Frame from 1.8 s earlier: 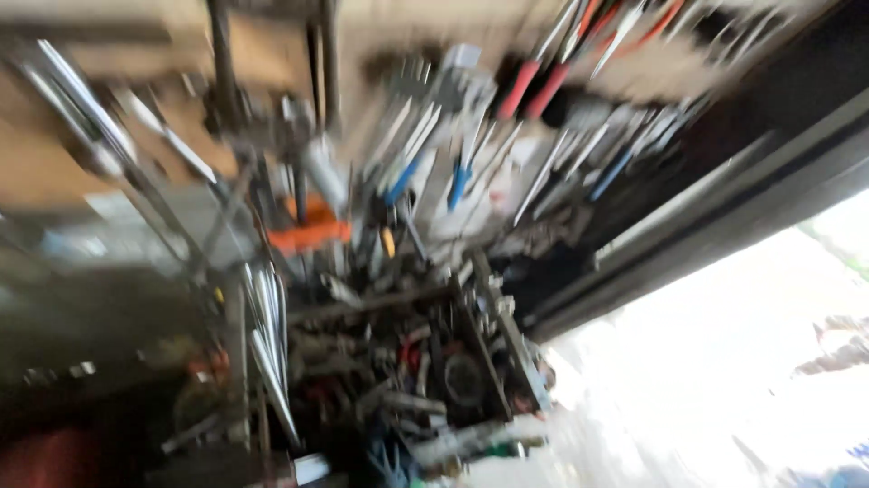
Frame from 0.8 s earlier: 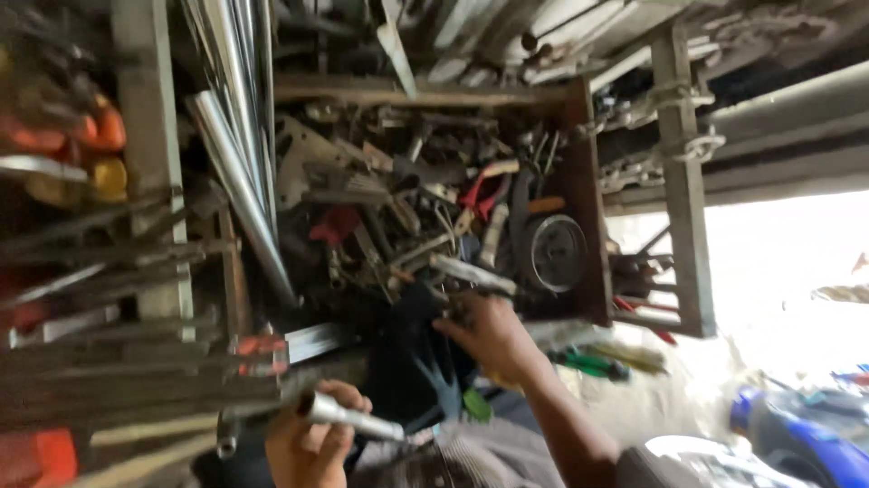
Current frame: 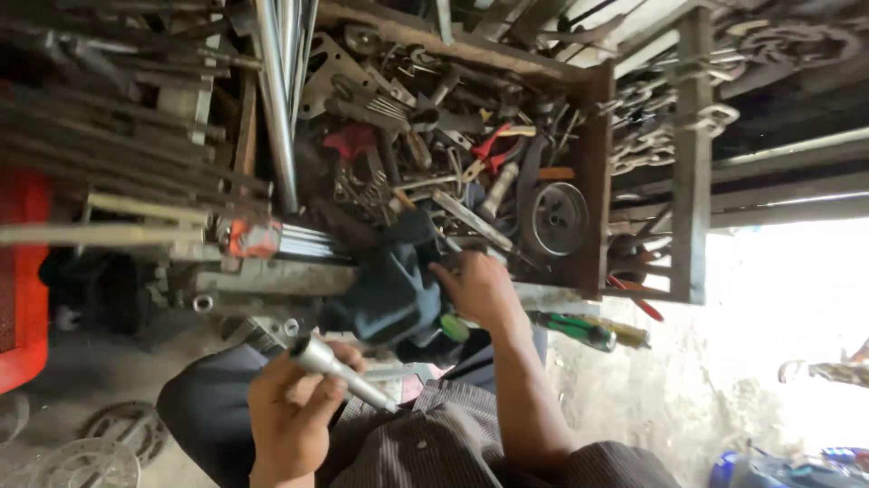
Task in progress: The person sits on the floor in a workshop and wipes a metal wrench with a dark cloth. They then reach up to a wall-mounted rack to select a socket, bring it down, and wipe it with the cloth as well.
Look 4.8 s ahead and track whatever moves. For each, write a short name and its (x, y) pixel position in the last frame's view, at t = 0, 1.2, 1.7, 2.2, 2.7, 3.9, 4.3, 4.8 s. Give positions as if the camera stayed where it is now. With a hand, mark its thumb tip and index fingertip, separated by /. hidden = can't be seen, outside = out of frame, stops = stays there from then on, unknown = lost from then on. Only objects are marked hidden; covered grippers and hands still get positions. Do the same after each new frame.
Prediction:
chrome socket wrench: (345, 374) (317, 468) (350, 460) outside (344, 414) (343, 394) (348, 387) (352, 394)
dark blue-green cloth: (392, 287) outside outside outside (370, 463) (383, 445) (374, 437) (380, 436)
left hand: (345, 379)/(346, 365) (329, 479)/(329, 470) (356, 481)/(357, 477) outside/(371, 472) (351, 408)/(342, 407) (324, 393)/(332, 385) (333, 386)/(344, 382) (344, 393)/(351, 383)
right hand: (435, 266)/(452, 269) outside (389, 466)/(379, 447) outside/(372, 468) (366, 428)/(372, 409) (390, 398)/(382, 397) (381, 391)/(382, 392) (388, 387)/(384, 386)

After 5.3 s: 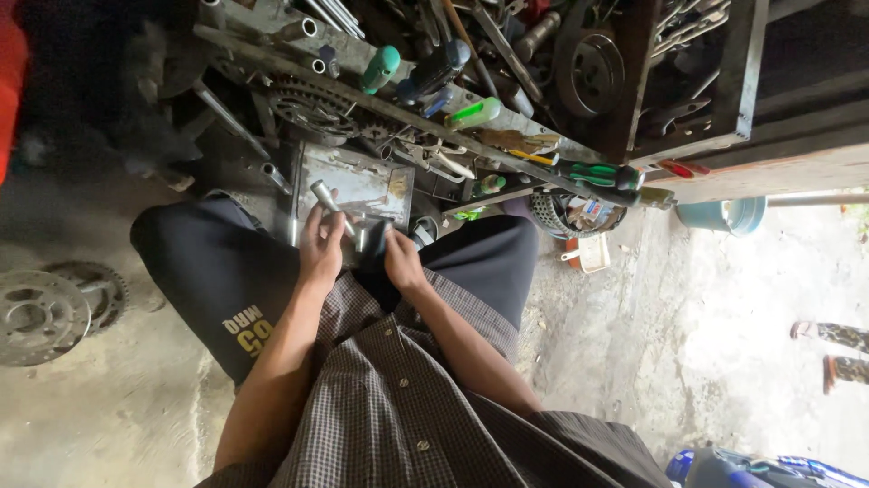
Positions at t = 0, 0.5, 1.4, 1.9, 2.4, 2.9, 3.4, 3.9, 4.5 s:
chrome socket wrench: (335, 211) (359, 223) (366, 234) (360, 239) (372, 244) (379, 251) (377, 273) (386, 247) (388, 238)
dark blue-green cloth: (375, 245) (392, 233) (384, 228) (376, 229) (386, 250) (384, 235) (380, 250) (398, 225) (402, 213)
left hand: (344, 217)/(341, 196) (365, 229)/(366, 214) (371, 244)/(357, 227) (370, 242)/(354, 223) (378, 248)/(367, 237) (389, 254)/(380, 252) (381, 249)/(383, 278) (386, 246)/(384, 257) (378, 239)/(380, 272)
right hand: (388, 229)/(375, 232) (404, 214)/(413, 219) (389, 233)/(391, 215) (396, 223)/(388, 218) (388, 235)/(386, 234) (378, 232)/(391, 233) (382, 221)/(398, 237) (396, 203)/(402, 223) (436, 176)/(413, 193)

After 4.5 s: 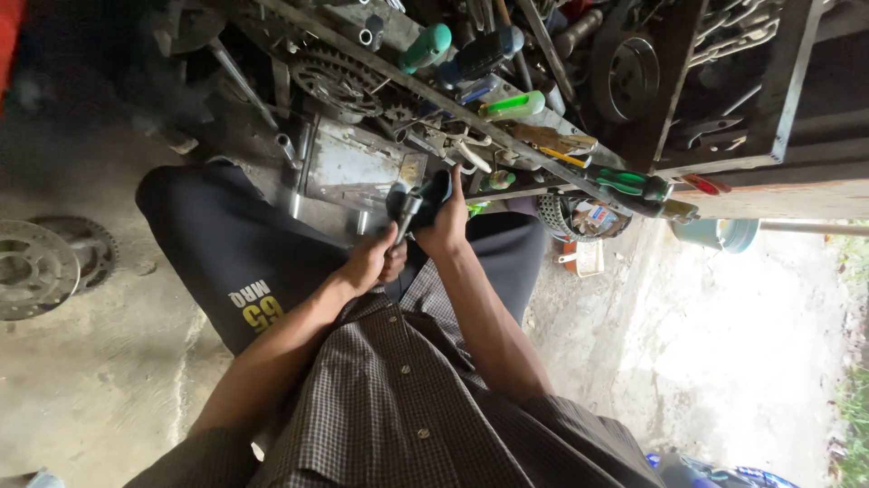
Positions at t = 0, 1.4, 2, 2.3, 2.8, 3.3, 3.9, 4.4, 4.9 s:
chrome socket wrench: (403, 225) (357, 159) (367, 186) (344, 205) (398, 241) (421, 243) (364, 223) (340, 194) (355, 178)
dark blue-green cloth: (421, 201) (392, 219) (363, 230) (380, 217) (392, 218) (442, 209) (415, 220) (385, 198) (362, 180)
left hand: (393, 225)/(391, 258) (367, 187)/(354, 190) (377, 206)/(367, 201) (342, 223)/(337, 229) (394, 242)/(391, 259) (415, 236)/(417, 258) (342, 204)/(332, 224) (317, 187)/(334, 220) (343, 203)/(351, 230)
right hand: (460, 168)/(434, 182) (422, 194)/(403, 196) (354, 257)/(339, 214) (364, 233)/(358, 209) (412, 200)/(393, 209) (429, 202)/(435, 200) (385, 231)/(386, 210) (381, 221)/(374, 190) (365, 167)/(351, 166)

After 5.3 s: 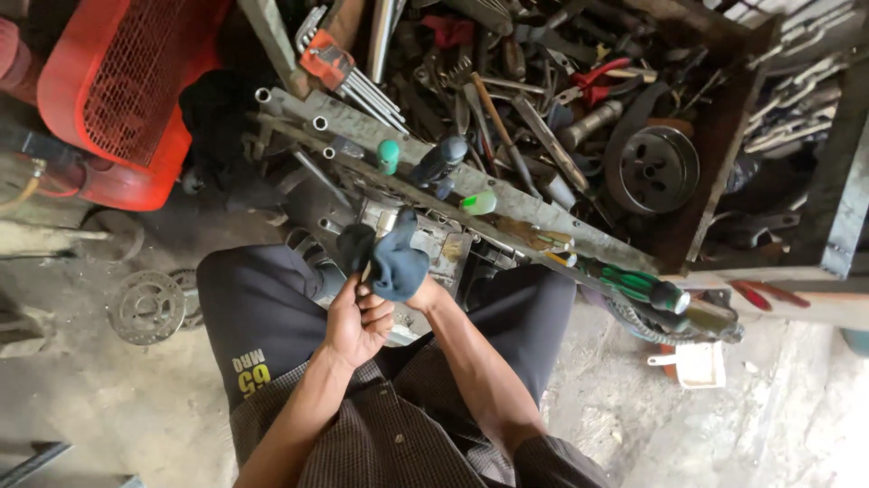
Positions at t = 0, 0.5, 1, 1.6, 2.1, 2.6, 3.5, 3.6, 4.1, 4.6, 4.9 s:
chrome socket wrench: (372, 258) (379, 277) (367, 267) (365, 244) (366, 254) (334, 268) (354, 268) (353, 267) (334, 249) (317, 250) (315, 244)
dark blue-green cloth: (388, 256) (389, 252) (386, 262) (383, 261) (396, 252) (375, 281) (375, 302) (374, 307) (375, 268) (395, 272) (386, 273)
left hand: (361, 271)/(360, 294) (373, 287)/(377, 293) (358, 288)/(361, 293) (369, 293)/(365, 287) (354, 302)/(350, 290) (348, 267)/(347, 254) (349, 264)/(349, 250) (353, 266)/(353, 251) (321, 237)/(322, 237) stops
right hand: (373, 280)/(374, 273) (377, 259)/(384, 246) (368, 281)/(375, 260) (367, 290)/(369, 273) (378, 280)/(382, 266) (363, 303)/(359, 288) (366, 278)/(356, 287) (371, 298)/(358, 279) (364, 284)/(364, 277) (372, 286)/(380, 279) (376, 273)/(373, 267)

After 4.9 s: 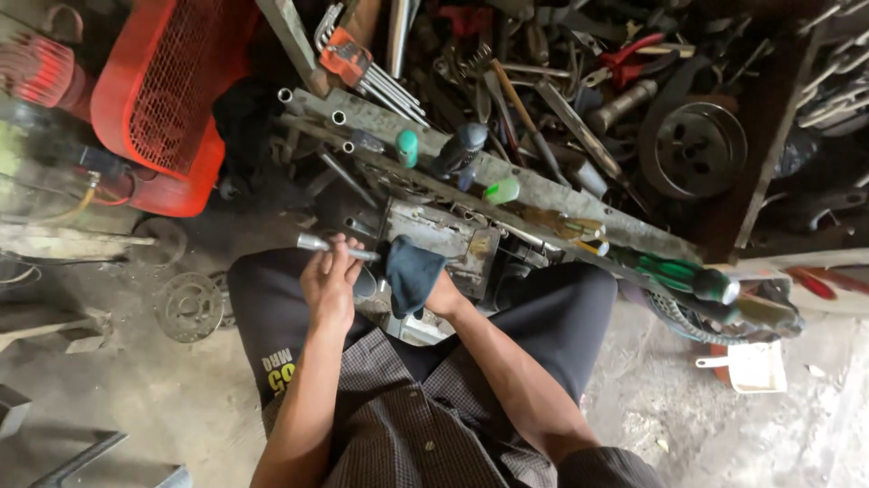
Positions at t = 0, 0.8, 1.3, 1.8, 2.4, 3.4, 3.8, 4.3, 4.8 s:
chrome socket wrench: (338, 248) (348, 253) (364, 266) (371, 263) (369, 268) (352, 259) (364, 267) (369, 269) (352, 274)
dark blue-green cloth: (409, 275) (416, 253) (401, 274) (405, 278) (404, 292) (402, 276) (408, 267) (416, 255) (427, 252)
left hand: (340, 244)/(343, 245) (361, 261)/(356, 249) (376, 263)/(368, 254) (391, 270)/(387, 260) (383, 273)/(380, 258) (364, 257)/(363, 252) (382, 265)/(375, 261) (373, 272)/(368, 265) (356, 277)/(347, 272)
right hand: (398, 276)/(395, 270) (400, 262)/(396, 256) (393, 254)/(386, 258) (393, 261)/(389, 261) (385, 281)/(374, 266) (392, 277)/(388, 264) (389, 269)/(388, 263) (400, 266)/(402, 257) (418, 256)/(414, 246)

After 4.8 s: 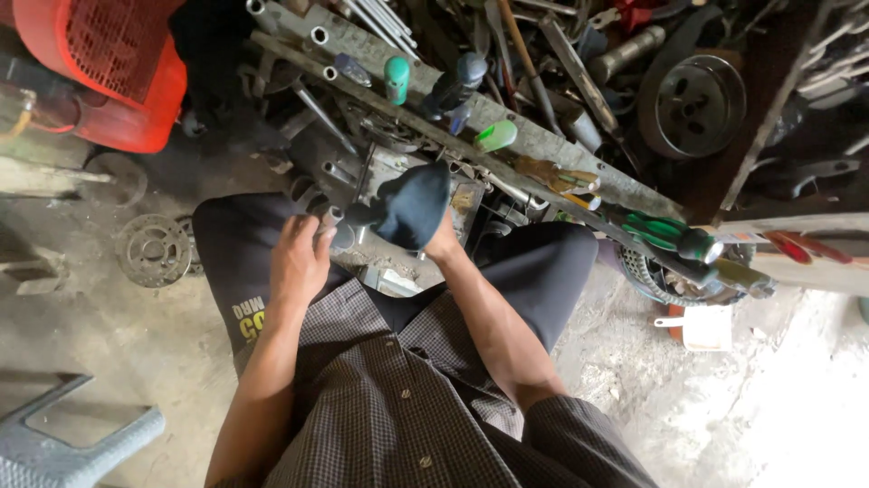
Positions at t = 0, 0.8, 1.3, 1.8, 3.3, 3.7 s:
chrome socket wrench: (327, 225) (380, 222) (401, 241) (374, 238) (401, 267) (403, 242)
dark blue-green cloth: (407, 206) (410, 206) (418, 225) (416, 237) (424, 248) (410, 240)
left hand: (332, 228)/(321, 222) (399, 227)/(386, 223) (415, 253)/(404, 238) (383, 243)/(372, 230) (412, 276)/(417, 259) (406, 252)/(410, 244)
right hand: (397, 210)/(394, 199) (402, 212)/(395, 210) (386, 241)/(387, 220) (377, 226)/(376, 219) (404, 278)/(388, 250) (376, 255)/(360, 209)

